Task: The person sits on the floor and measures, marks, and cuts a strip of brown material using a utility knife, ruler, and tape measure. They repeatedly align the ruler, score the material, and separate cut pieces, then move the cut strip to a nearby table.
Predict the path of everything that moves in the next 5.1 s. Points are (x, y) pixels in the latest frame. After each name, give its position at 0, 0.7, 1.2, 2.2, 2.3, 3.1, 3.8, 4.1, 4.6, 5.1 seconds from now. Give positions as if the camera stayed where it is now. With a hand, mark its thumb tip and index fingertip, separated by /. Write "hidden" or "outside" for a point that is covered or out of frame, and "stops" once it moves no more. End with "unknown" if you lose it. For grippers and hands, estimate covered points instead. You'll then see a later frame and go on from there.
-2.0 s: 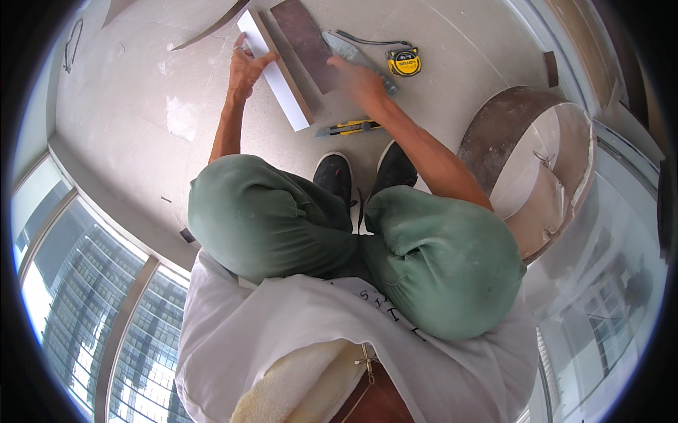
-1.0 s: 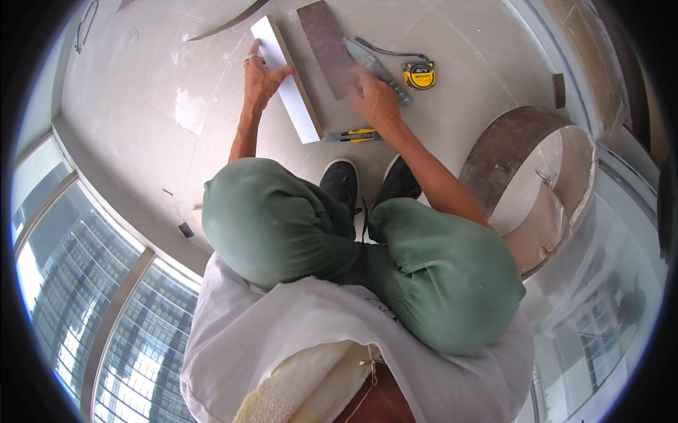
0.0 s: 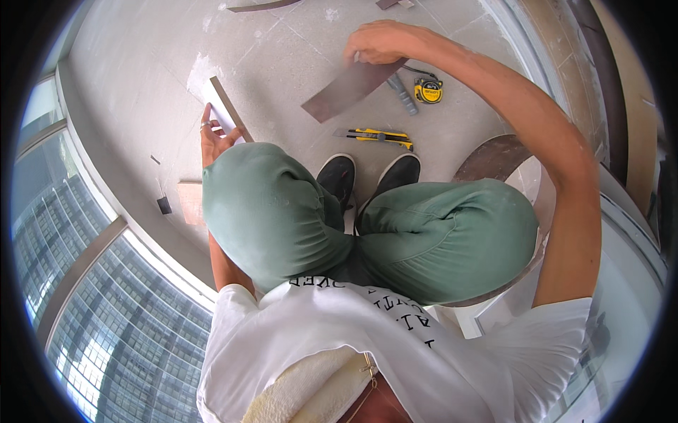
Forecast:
white rectangular board: (231, 118) (250, 116) (262, 109) (266, 111) (267, 111) (267, 110) (266, 104) stops
brown laminate strip: (353, 86) (272, 97) (279, 97) (282, 97) (283, 97) (281, 96) (279, 90) stops
grey scoring knife: (397, 86) (397, 86) (397, 86) (397, 86) (397, 86) (397, 86) (385, 83) (380, 79) (272, 74) (275, 73)
left hand: (245, 136)/(214, 109) (260, 112)/(226, 91) (272, 103)/(242, 79) (273, 102)/(242, 79) (274, 102)/(242, 79) (276, 108)/(248, 77) (261, 116)/(255, 78) (263, 114)/(256, 75) (266, 110)/(257, 72) (269, 110)/(259, 71)
right hand: (366, 57)/(349, 62) (286, 104)/(283, 94) (291, 111)/(286, 98) (289, 100)/(282, 98) (289, 99)/(282, 98) (287, 99)/(284, 99) (385, 92)/(394, 74) (367, 85)/(379, 71) (272, 85)/(280, 81) (272, 84)/(282, 79)

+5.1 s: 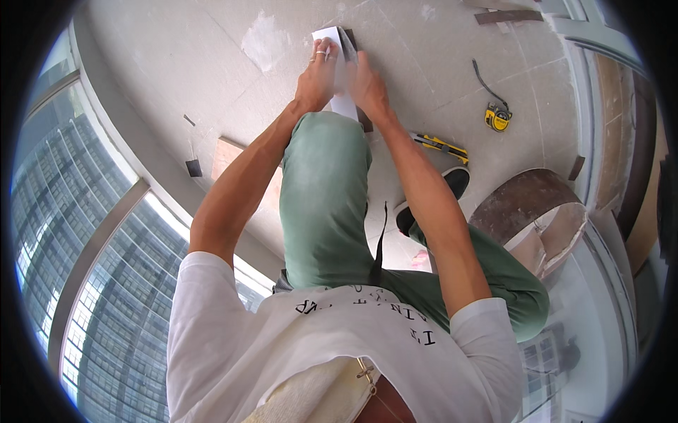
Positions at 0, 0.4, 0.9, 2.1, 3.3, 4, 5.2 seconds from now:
grey scoring knife: (350, 51) (350, 51) (356, 100) (371, 164) (349, 50) (362, 121) (352, 49)
left hand: (336, 88)/(333, 44) (337, 90)/(336, 45) (336, 90)/(334, 46) (345, 131)/(343, 69) (340, 128)/(345, 69) (349, 114)/(348, 71) (337, 124)/(346, 69)
right hand: (350, 65)/(359, 61) (349, 65)/(359, 61) (355, 114)/(363, 112) (369, 176)/(375, 172) (347, 63)/(358, 62) (361, 132)/(369, 129) (351, 62)/(361, 61)

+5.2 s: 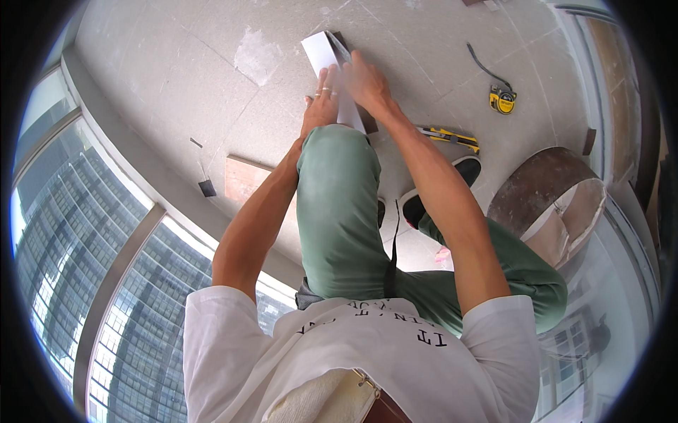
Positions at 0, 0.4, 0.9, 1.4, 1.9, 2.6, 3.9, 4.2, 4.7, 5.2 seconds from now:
grey scoring knife: (342, 51) (342, 53) (352, 87) (374, 156) (357, 85) (340, 52) (366, 109) (344, 55) (340, 55) (375, 149)
left hand: (341, 128)/(341, 73) (339, 111)/(340, 83) (352, 118)/(342, 75) (354, 135)/(342, 75) (345, 132)/(342, 73) (343, 133)/(340, 72) (345, 131)/(340, 73) (345, 131)/(342, 71) (343, 127)/(339, 72) (353, 118)/(341, 73)
right hand: (345, 65)/(354, 62) (341, 67)/(351, 64) (355, 106)/(364, 105) (376, 169)/(382, 165) (357, 90)/(367, 87) (340, 67)/(348, 65) (367, 114)/(373, 113) (343, 67)/(353, 65) (341, 69)/(349, 68) (376, 158)/(382, 155)

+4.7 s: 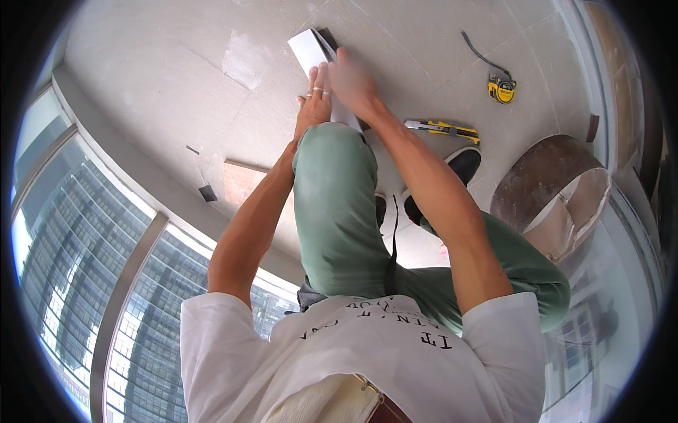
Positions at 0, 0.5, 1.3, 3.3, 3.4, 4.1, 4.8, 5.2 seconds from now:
brown laminate strip: (346, 76) (346, 76) (346, 72) (362, 63) (371, 65) (373, 72) (401, 85) (401, 96)
grey scoring knife: (329, 52) (372, 144) (393, 161) stops
yellow utility knife: (444, 129) (444, 129) (444, 129) (444, 129) (444, 129) (441, 117) (438, 89) (436, 101)
left hand: (339, 125)/(330, 69) (348, 115)/(332, 70) (338, 117)/(333, 69) (350, 70)/(331, 51) (358, 67)/(356, 54) (365, 80)/(356, 63) (390, 92)/(393, 73) (390, 102)/(395, 89)
right hand: (331, 66)/(340, 64) (374, 154)/(380, 150) (346, 94)/(362, 73) (376, 77)/(376, 68) (386, 82)/(379, 71) (455, 129)/(455, 108) (412, 87)/(421, 79) (418, 99)/(424, 94)

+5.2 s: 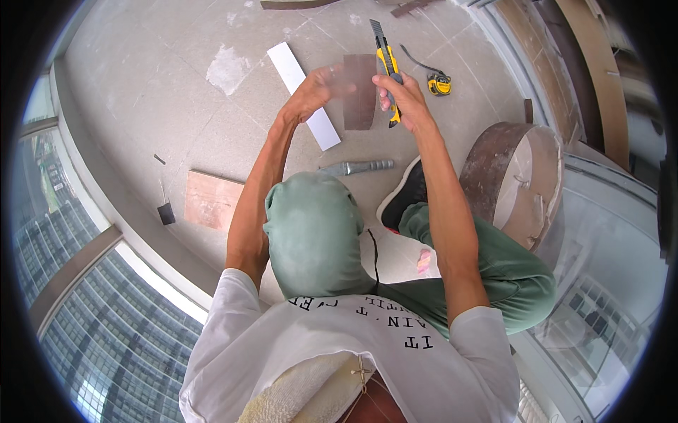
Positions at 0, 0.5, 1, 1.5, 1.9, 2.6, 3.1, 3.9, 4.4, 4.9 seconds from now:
brown laminate strip: (359, 92) (350, 87) (348, 85) (349, 89) (350, 98) (358, 110) (360, 117) (347, 94) (343, 70) (360, 109)
yellow utility knife: (389, 70) (368, 71) (366, 79) (366, 80) (364, 88) (353, 56) (386, 65) (375, 84) (411, 80) (413, 52)
left hand: (352, 84)/(355, 78) (337, 59)/(333, 53) (334, 57)/(329, 52) (331, 59)/(328, 54) (331, 68)/(328, 63) (342, 62)/(335, 61) (353, 60)/(365, 59) (315, 44)/(315, 45) (275, 76)/(279, 74) (367, 69)/(376, 70)
right hand: (374, 79)/(378, 80) (363, 86)/(376, 77) (362, 96)/(375, 86) (364, 96)/(375, 83) (360, 103)/(372, 89) (351, 81)/(367, 67) (366, 87)/(366, 76) (362, 95)/(366, 90) (384, 82)/(394, 78) (395, 78)/(391, 56)

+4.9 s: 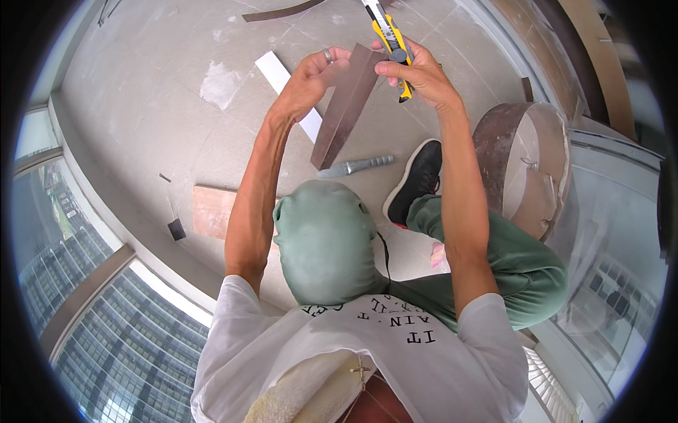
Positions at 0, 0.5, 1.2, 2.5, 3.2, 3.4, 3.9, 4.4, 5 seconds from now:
white rectangular board: (296, 100) (296, 100) (296, 100) (296, 100) (296, 100) (296, 100) (296, 100) (279, 95) (275, 102)
brown laminate strip: (346, 106) (355, 112) (365, 122) (293, 69) (337, 90) (338, 72) (378, 24) stops
narrow brown laminate offcut: hidden hidden hidden (354, 64) (350, 58) (353, 73) (370, 48) (383, 30) (383, 30)
yellow utility knife: (392, 42) (376, 52) (376, 78) (401, 143) (397, 114) (397, 114) (397, 114) (397, 114) (390, 124)
yellow tape measure: (431, 73) (431, 73) (431, 73) (431, 73) (431, 73) (431, 73) (435, 82) (447, 106) (449, 115)
left hand: (349, 65)/(359, 66) (344, 79)/(346, 79) (343, 90)/(336, 90) (261, 41)/(259, 46) (312, 48)/(318, 54) (325, 31)/(332, 37) (342, 54)/(322, 41) (294, 115)/(279, 93) (280, 135)/(272, 111)
right hand: (378, 71)/(373, 50) (362, 73)/(360, 56) (367, 86)/(380, 78) (396, 152)/(401, 149) (355, 78)/(359, 73) (362, 82)/(361, 80) (433, 92)/(430, 69) (453, 114)/(444, 99) (390, 138)/(388, 120)

